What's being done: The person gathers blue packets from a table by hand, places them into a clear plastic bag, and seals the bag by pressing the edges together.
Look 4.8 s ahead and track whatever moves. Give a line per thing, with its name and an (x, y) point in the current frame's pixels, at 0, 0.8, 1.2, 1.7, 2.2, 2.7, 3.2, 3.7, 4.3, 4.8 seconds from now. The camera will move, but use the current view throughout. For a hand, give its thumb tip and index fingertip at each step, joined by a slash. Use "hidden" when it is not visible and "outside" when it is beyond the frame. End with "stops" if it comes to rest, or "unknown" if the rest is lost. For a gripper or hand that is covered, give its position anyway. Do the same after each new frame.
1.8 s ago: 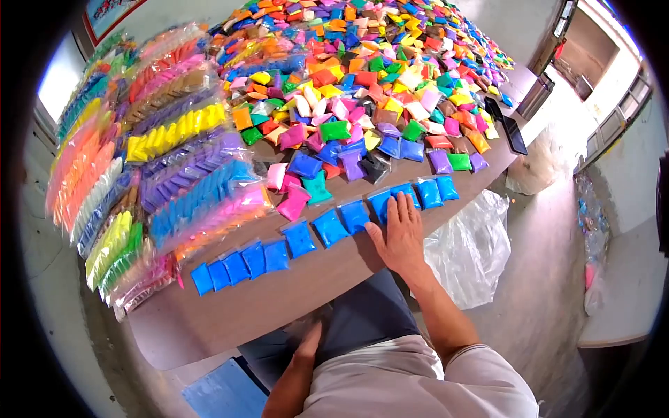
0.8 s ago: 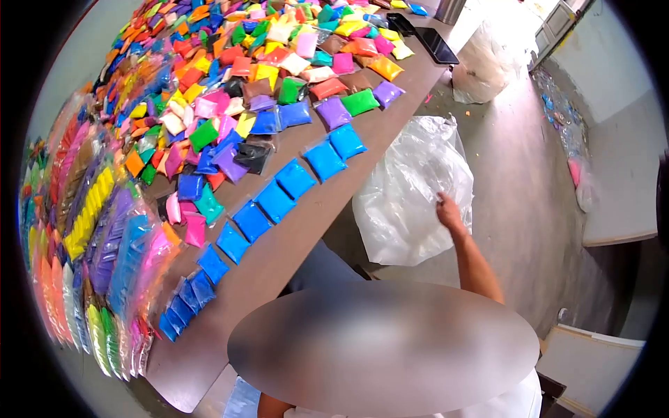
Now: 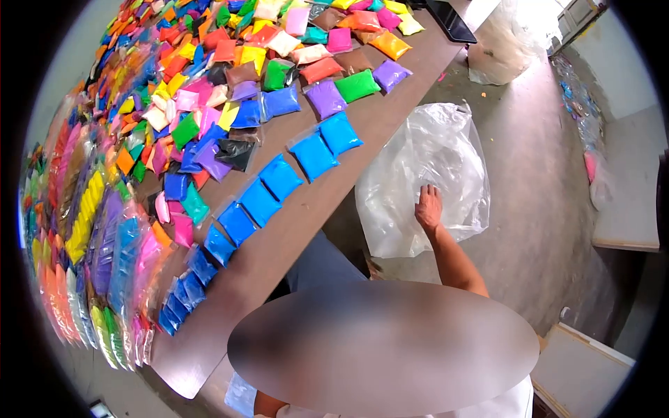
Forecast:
clear plastic bag: (434, 176) (482, 142) (349, 274) (232, 351) (221, 350) (233, 357) (226, 361) (232, 356) (224, 362) (205, 333)
left hand: (292, 306)/(293, 305) (292, 299)/(292, 295) (272, 306)/(288, 305) (212, 367)/(242, 353) (209, 359)/(228, 355) (232, 367)/(241, 363) (229, 359)/(241, 362) (215, 363)/(234, 365) (208, 357)/(235, 358) (198, 358)/(226, 357)
right hand: (421, 201)/(422, 191) (510, 158)/(507, 161) (378, 242)/(386, 228) (231, 340)/(235, 337) (231, 348)/(222, 330) (229, 355)/(212, 332) (238, 383)/(218, 375) (239, 350)/(214, 323) (247, 395)/(237, 368) (243, 365)/(204, 359)

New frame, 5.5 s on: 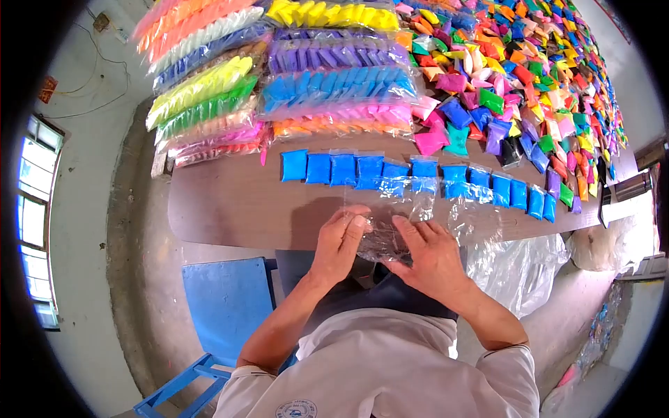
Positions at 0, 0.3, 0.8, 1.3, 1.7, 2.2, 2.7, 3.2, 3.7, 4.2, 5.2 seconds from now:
clear plastic bag: (413, 217) (400, 216) (398, 215) (385, 214) (394, 215) (389, 214) (386, 212) (383, 211) (389, 215) (399, 221) (396, 213)
left hand: (360, 218)/(366, 216) (348, 206)/(360, 214) (346, 207)/(360, 208) (341, 196)/(359, 200) (347, 200)/(361, 203) (347, 203)/(357, 209) (330, 200)/(342, 205) (344, 211)/(347, 208) (348, 211)/(353, 207) (349, 213)/(354, 212) (350, 220)/(353, 219)
right hand: (392, 263)/(393, 227) (397, 263)/(406, 240) (383, 254)/(381, 242) (370, 265)/(373, 236) (368, 250)/(353, 234) (373, 255)/(361, 238) (419, 260)/(417, 238) (387, 260)/(381, 238) (414, 258)/(425, 229) (450, 243)/(453, 226) (367, 251)/(354, 241)

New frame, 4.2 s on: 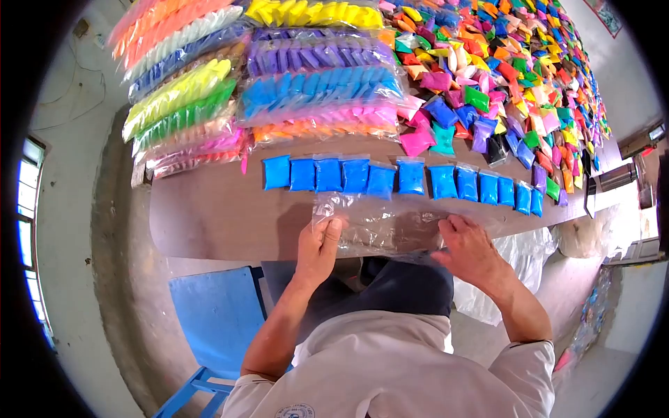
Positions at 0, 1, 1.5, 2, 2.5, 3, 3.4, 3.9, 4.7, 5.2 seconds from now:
clear plastic bag: (389, 226) (385, 218) (394, 226) (394, 226) (398, 229) (395, 230) (390, 230) (372, 225) (381, 223) (390, 231)
blue packet: (536, 202) (536, 202) (536, 202) (535, 203) (533, 202) (525, 205) (508, 247) (363, 238) (348, 241) (341, 243)
blue packet: (523, 198) (523, 198) (523, 198) (523, 198) (523, 198) (521, 206) (493, 260) (353, 243) (340, 242) (332, 237)
right hand: (441, 245)/(443, 227) (358, 258)/(344, 248) (534, 244)/(527, 239) (536, 197)/(539, 207) (536, 199)/(532, 199) (522, 203)/(526, 202) (492, 262)/(511, 222) (348, 254)/(368, 227) (350, 258)/(354, 231) (430, 303)/(427, 290)

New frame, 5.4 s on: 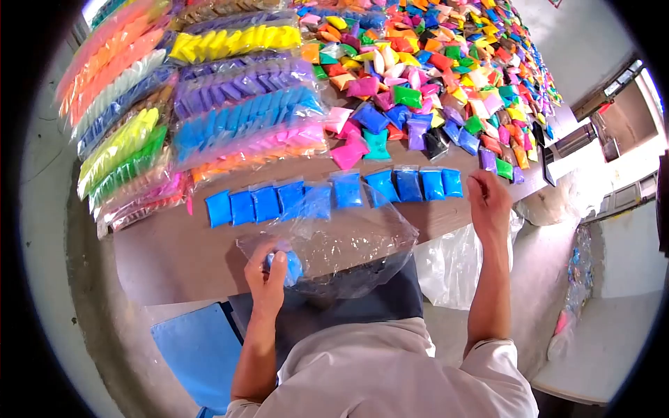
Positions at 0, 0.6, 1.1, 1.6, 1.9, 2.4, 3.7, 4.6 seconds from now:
clear plastic bag: (334, 249) (335, 247) (333, 247) (330, 249) (320, 249) (322, 250) (329, 245) (334, 247)
blue packet: (452, 183) (462, 181) (433, 187) (481, 212) (336, 253) (314, 262) stops
blue packet: (432, 184) (432, 184) (428, 189) (472, 229) (327, 264) (303, 266) stops
right hand: (470, 182)/(471, 182) (462, 178)/(464, 178) (430, 187)/(438, 183) (469, 225)/(480, 190) (324, 276)/(332, 244) (316, 288)/(315, 251) (317, 274)/(299, 237) (414, 179)/(422, 174)

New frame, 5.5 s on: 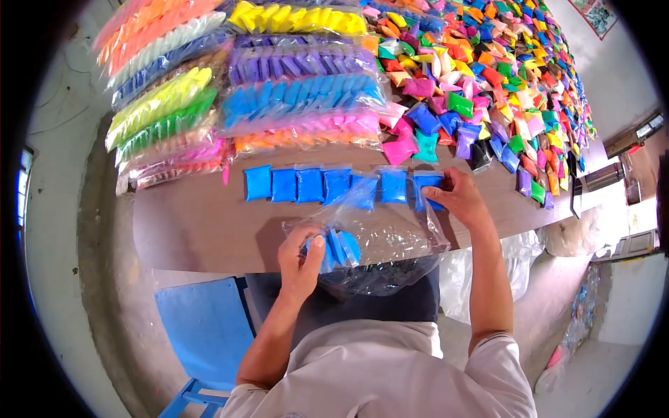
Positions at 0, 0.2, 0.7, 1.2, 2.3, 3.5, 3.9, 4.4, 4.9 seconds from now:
blue packet: (432, 190) (425, 193) (426, 264) (371, 236) (373, 239) (389, 240) (390, 244) (391, 243) (381, 242)
blue packet: (424, 194) (420, 197) (410, 279) (359, 251) stops
blue packet: (393, 186) (393, 186) (393, 186) (393, 186) (393, 186) (368, 188) (405, 167) (421, 286) (412, 241)
blue packet: (363, 191) (363, 191) (363, 191) (363, 191) (363, 191) (360, 193) (395, 176) (408, 300) (400, 252)
right hand: (424, 190)/(440, 185) (419, 198)/(432, 191) (406, 279)/(434, 242) (372, 267)/(375, 218) (438, 177)/(440, 169) (364, 197)/(370, 173) (402, 177)/(411, 156) (411, 312)/(410, 279) (394, 250)/(405, 232)

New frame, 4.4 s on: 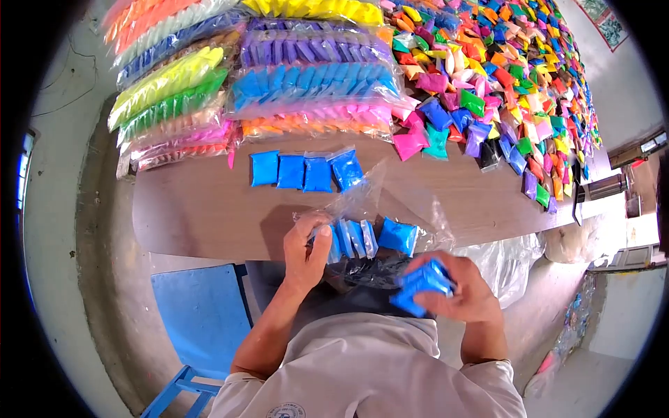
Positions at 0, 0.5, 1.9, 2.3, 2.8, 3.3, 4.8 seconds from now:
clear plastic bag: (378, 232) (373, 235) (368, 231) stops
blue packet: (398, 236) (387, 235) (378, 240) stops
blue packet: (429, 281) (419, 235) (397, 238) (399, 236) (396, 232) (391, 237) (401, 234)
blue packet: (415, 295) (406, 246) (389, 238) (390, 238) (387, 235) (382, 237) (391, 236)
blue packet: (346, 169) (346, 169) (346, 169) (346, 169) (346, 169) (342, 172) (448, 231)
blue packet: (318, 173) (318, 173) (318, 173) (318, 173) (318, 173) (318, 173) (438, 244)
right hand: (418, 307)/(418, 274) (402, 244)/(414, 226) (389, 260)/(407, 211) (380, 267)/(405, 212) (401, 247)/(408, 216) (345, 162)/(330, 137) (439, 249)/(450, 212)

